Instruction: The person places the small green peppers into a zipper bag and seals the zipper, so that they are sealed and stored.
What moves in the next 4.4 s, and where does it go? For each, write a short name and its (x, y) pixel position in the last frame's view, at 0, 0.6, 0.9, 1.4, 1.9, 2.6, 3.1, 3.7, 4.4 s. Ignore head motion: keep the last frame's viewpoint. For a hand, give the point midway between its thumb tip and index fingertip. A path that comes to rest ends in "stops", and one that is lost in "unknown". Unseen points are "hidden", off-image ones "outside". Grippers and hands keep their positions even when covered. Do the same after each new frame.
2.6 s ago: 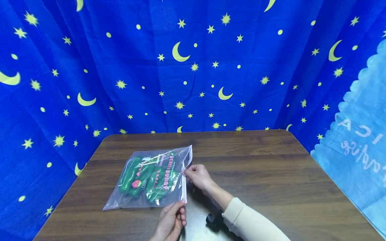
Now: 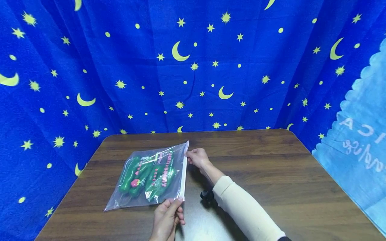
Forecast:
right hand: (185, 156) (184, 152) (184, 151) (184, 149) (184, 146) (184, 144) (183, 142) (184, 143) (189, 147)

